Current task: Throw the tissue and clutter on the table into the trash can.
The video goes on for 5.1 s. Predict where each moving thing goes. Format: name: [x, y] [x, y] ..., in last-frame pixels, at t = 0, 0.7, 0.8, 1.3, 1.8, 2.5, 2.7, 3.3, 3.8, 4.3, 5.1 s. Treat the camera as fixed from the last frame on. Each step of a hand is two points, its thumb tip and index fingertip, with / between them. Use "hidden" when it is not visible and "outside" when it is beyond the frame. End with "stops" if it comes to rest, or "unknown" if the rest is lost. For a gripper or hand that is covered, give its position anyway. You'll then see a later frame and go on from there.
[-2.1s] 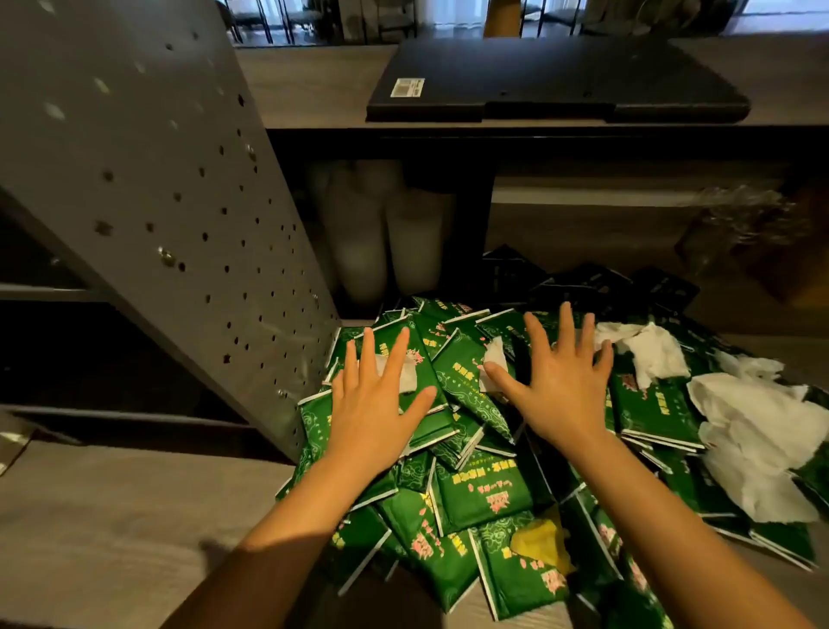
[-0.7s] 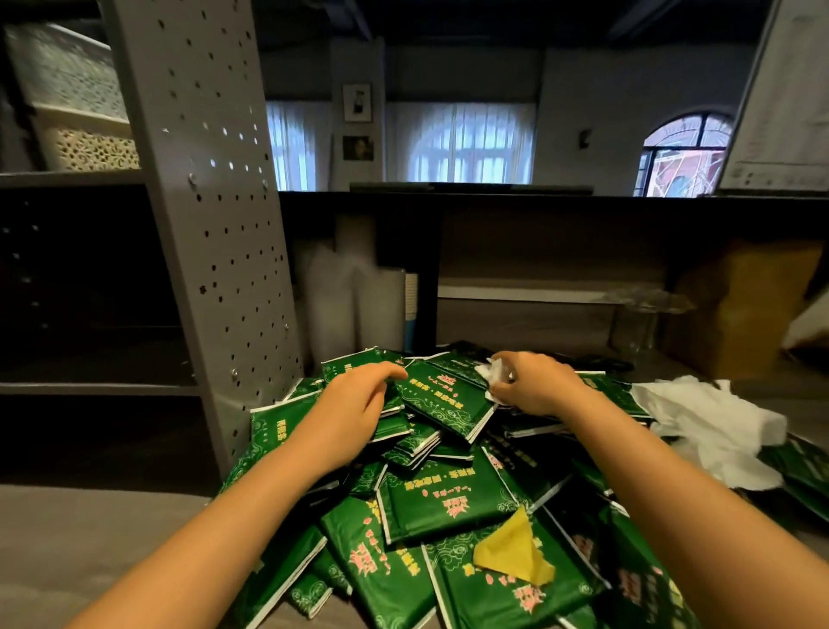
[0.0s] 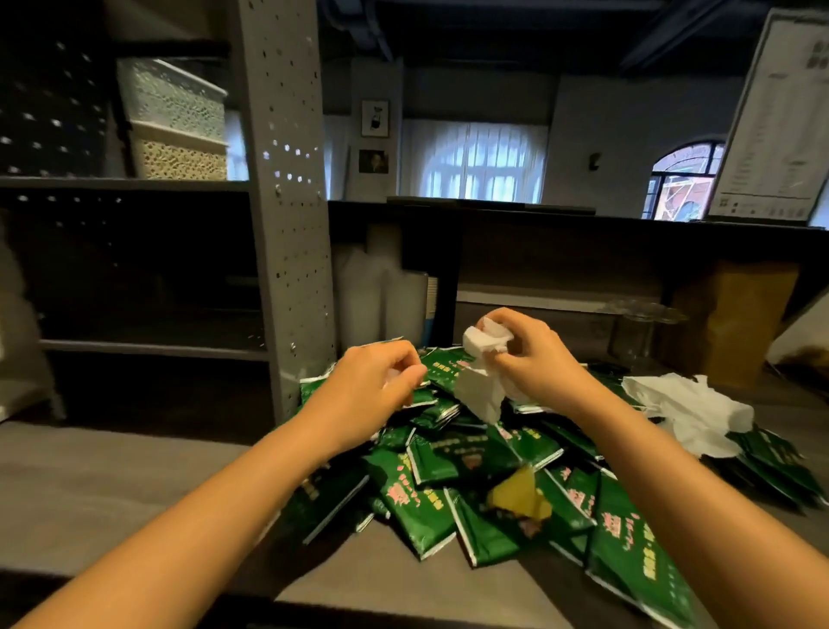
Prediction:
crumpled white tissues: [483, 370] hidden hidden outside outside hidden hidden hidden hidden hidden hidden
yellow scrap: [519, 495] [519, 495] [519, 495] [519, 495] [519, 495] [519, 495] [519, 495] [519, 495] [530, 484] [546, 420] [544, 412]
large white tissue: [689, 410] [689, 410] [689, 410] [689, 410] [689, 410] [689, 410] [689, 410] [689, 410] [689, 410] [664, 411] [643, 410]
left hand: [417, 367]/[412, 388] outside outside outside outside outside outside [482, 558]/[494, 506] [535, 489]/[539, 452] [546, 420]/[544, 423] [535, 415]/[556, 386]
right hand: [481, 353]/[468, 341] outside outside outside outside outside outside [526, 534]/[507, 518] [653, 438]/[645, 414] [641, 418]/[650, 392] [624, 426]/[625, 405]

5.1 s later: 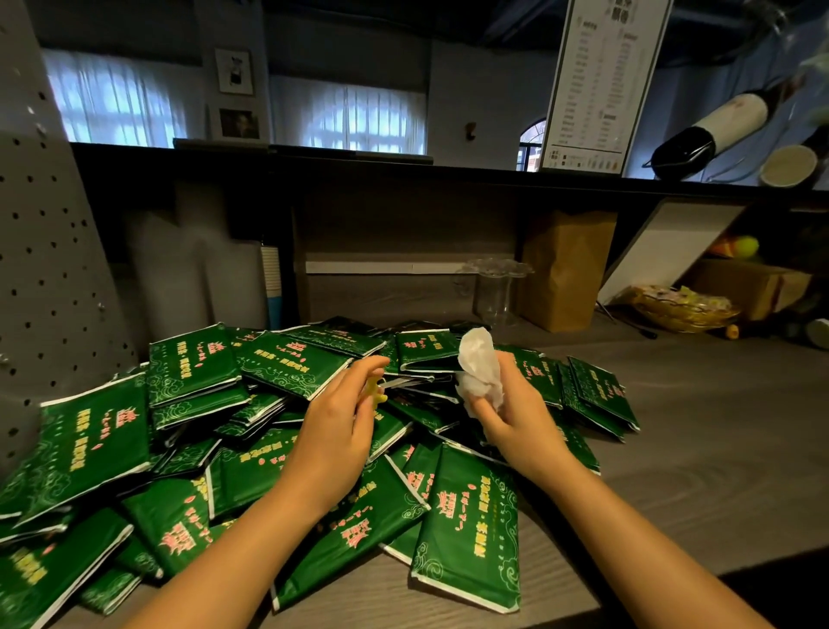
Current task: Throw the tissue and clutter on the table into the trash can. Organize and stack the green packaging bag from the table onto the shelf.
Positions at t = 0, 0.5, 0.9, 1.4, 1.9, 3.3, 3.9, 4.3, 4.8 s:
yellow scrap: [376, 390] [374, 414] [365, 405] [270, 513] hidden hidden hidden hidden hidden
large white tissue: [479, 370] [482, 386] [488, 402] [416, 414] hidden hidden hidden hidden hidden
left hand: [371, 394]/[392, 357] [366, 393]/[390, 375] [386, 398]/[389, 402] [319, 448]/[322, 457] outside unknown
right hand: [467, 389]/[464, 366] [473, 380]/[468, 372] [466, 397]/[479, 391] [378, 394]/[393, 420] outside unknown

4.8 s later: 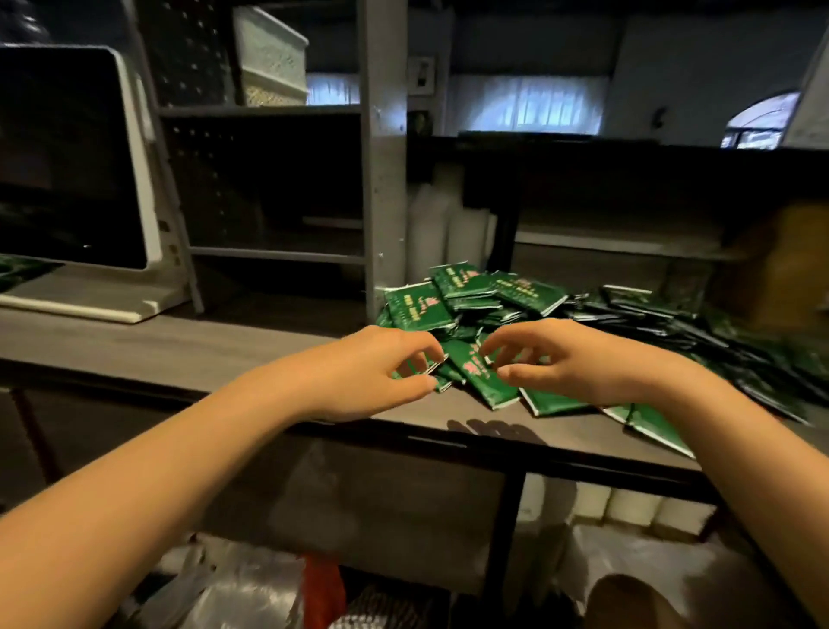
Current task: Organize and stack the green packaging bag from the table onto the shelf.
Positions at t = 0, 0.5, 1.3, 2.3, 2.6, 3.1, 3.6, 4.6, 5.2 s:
green packet: hidden [464, 279] [464, 279] [480, 254] [471, 263] [468, 267] [470, 258] hidden hidden
green packet: hidden hidden hidden [525, 281] [520, 293] [549, 255] [515, 271] [479, 263] [482, 263]
green packet: hidden hidden hidden hidden hidden [527, 280] [527, 289] [527, 308] [536, 297]
left hand: [444, 375]/[456, 354] [558, 354]/[561, 331] [596, 377]/[597, 341] [478, 240]/[481, 204] [476, 247]/[462, 209] [467, 252]/[464, 229] [492, 252]/[480, 223] [472, 253]/[451, 211] [475, 251]/[455, 211]
right hand: [486, 368]/[468, 351] [625, 358]/[611, 342] [672, 357]/[655, 321] [525, 284]/[521, 259] [520, 312]/[517, 268] [560, 266]/[554, 254] [522, 277]/[539, 237] [531, 292]/[536, 304] [533, 292]/[549, 243]

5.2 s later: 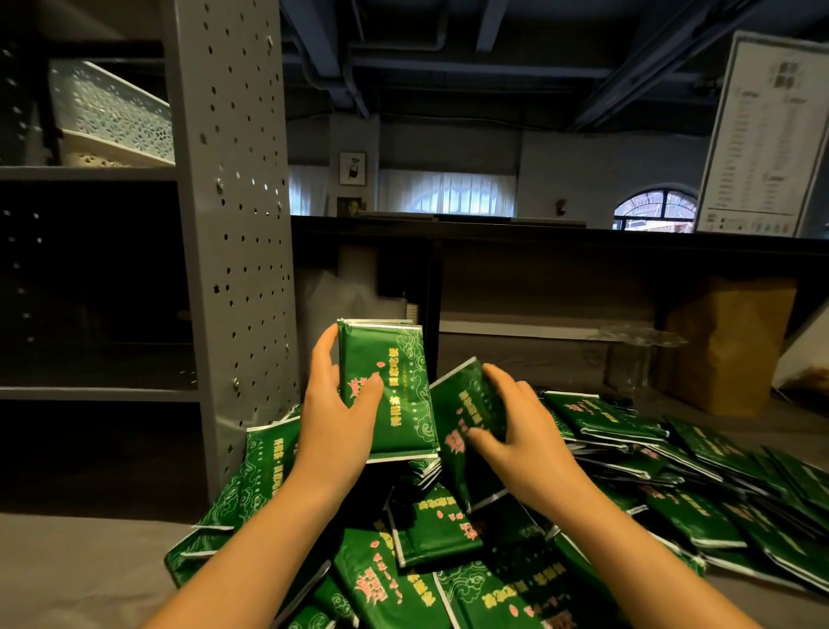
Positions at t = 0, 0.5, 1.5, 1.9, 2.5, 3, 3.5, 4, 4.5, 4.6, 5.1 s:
green packet: [469, 431] [461, 397] [378, 394] [386, 397] [389, 397] [381, 372] hidden hidden hidden hidden hidden
green packet: hidden hidden [470, 401] [476, 414] [506, 377] [440, 414] [403, 399] [387, 400] stops
green packet: hidden hidden hidden hidden hidden hidden hidden [484, 423] [493, 439] [487, 441] [503, 397]
left hand: [375, 372]/[344, 317] [390, 376]/[368, 328] [373, 372]/[338, 316] [382, 378]/[351, 317] [381, 377]/[356, 320] [404, 374]/[394, 335] [396, 378]/[372, 316] [384, 377]/[355, 318] [383, 376]/[350, 319] [384, 376]/[350, 320] [387, 379]/[360, 325]
right hand: [464, 423]/[478, 352] [460, 393]/[484, 341] [474, 425]/[487, 378] [483, 439]/[491, 412] [508, 364]/[505, 341] [449, 398]/[444, 353] [473, 394]/[472, 346] [486, 440]/[487, 396] [481, 462]/[494, 421] [477, 461]/[482, 404] [501, 406]/[498, 361]

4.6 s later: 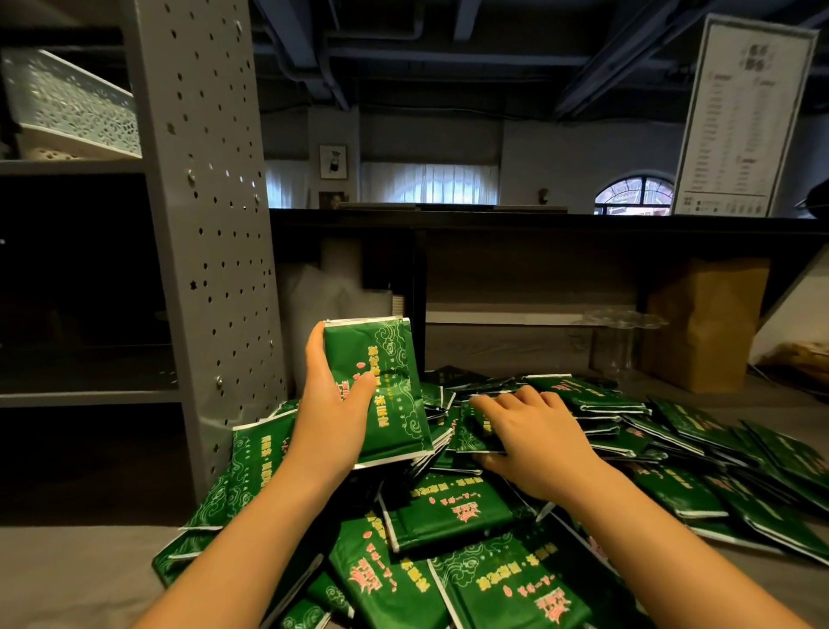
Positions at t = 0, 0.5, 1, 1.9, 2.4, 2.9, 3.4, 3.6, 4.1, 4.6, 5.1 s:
green packet: [477, 428] [491, 383] [471, 353] [392, 388] [352, 372] [361, 378] [373, 384] [372, 388] [360, 376] hidden hidden
green packet: hidden hidden hidden hidden [464, 432] [469, 412] [483, 390] [471, 371] [415, 370] [397, 396] [417, 409]
left hand: [371, 368]/[335, 312] [374, 370]/[345, 317] [369, 372]/[339, 333] [384, 364]/[331, 329] [344, 352]/[304, 307] [351, 361]/[316, 313] [367, 364]/[333, 313] [371, 366]/[324, 317] [383, 372]/[346, 333] [402, 368]/[353, 330] [411, 377]/[372, 328]
right hand: [467, 448]/[471, 392] [489, 392]/[485, 348] [475, 366]/[493, 312] [402, 415]/[416, 364] [467, 401]/[473, 381] [464, 425]/[494, 368] [496, 378]/[485, 378] [483, 363]/[471, 353] [421, 393]/[406, 354] [395, 414]/[425, 331] [527, 364]/[524, 354]

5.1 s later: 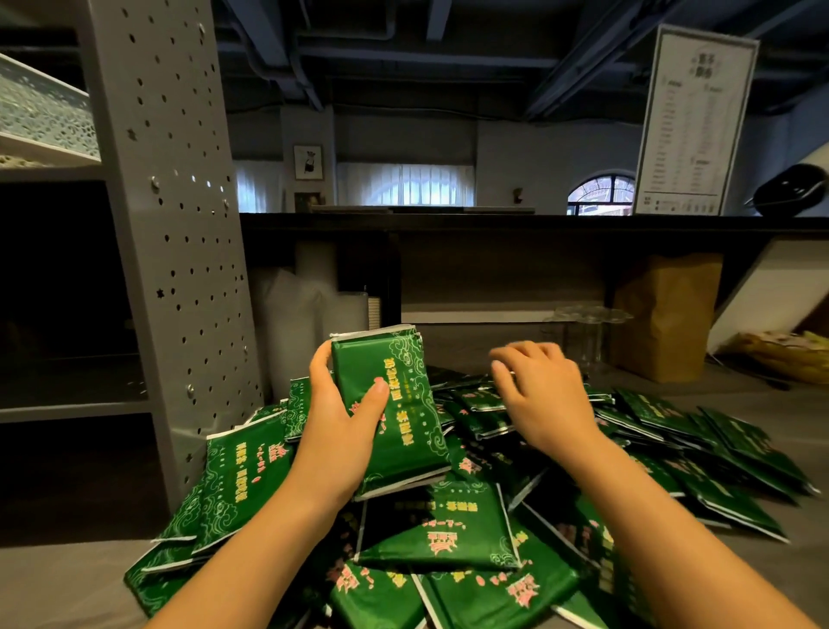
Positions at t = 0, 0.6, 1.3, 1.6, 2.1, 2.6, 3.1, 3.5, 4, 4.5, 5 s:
green packet: [390, 409] [399, 418] [384, 406] [341, 382] hidden hidden hidden hidden hidden hidden hidden
green packet: [483, 398] [509, 397] [479, 351] [407, 397] [387, 404] [391, 405] [348, 380] [341, 376] [345, 383] hidden hidden
green packet: [435, 527] [435, 527] [435, 527] [435, 527] [435, 527] [435, 527] [431, 531] [477, 462] [407, 407] [388, 407] [387, 411]
left hand: [384, 378]/[344, 331] [395, 388]/[361, 332] [379, 374]/[337, 323] [361, 364]/[330, 321] [396, 373]/[331, 328] [392, 386]/[353, 325] [353, 364]/[301, 313] [337, 357]/[302, 318] [359, 370]/[344, 332] [402, 383]/[343, 328] [404, 379]/[347, 327]
right hand: [497, 361]/[495, 352] [506, 417]/[530, 373] [482, 345]/[479, 304] [408, 388]/[411, 334] [402, 413]/[432, 347] [402, 391]/[419, 330] [422, 527]/[403, 448] [460, 439]/[448, 414] [413, 379]/[406, 357] [402, 387]/[420, 331] [507, 386]/[513, 381]

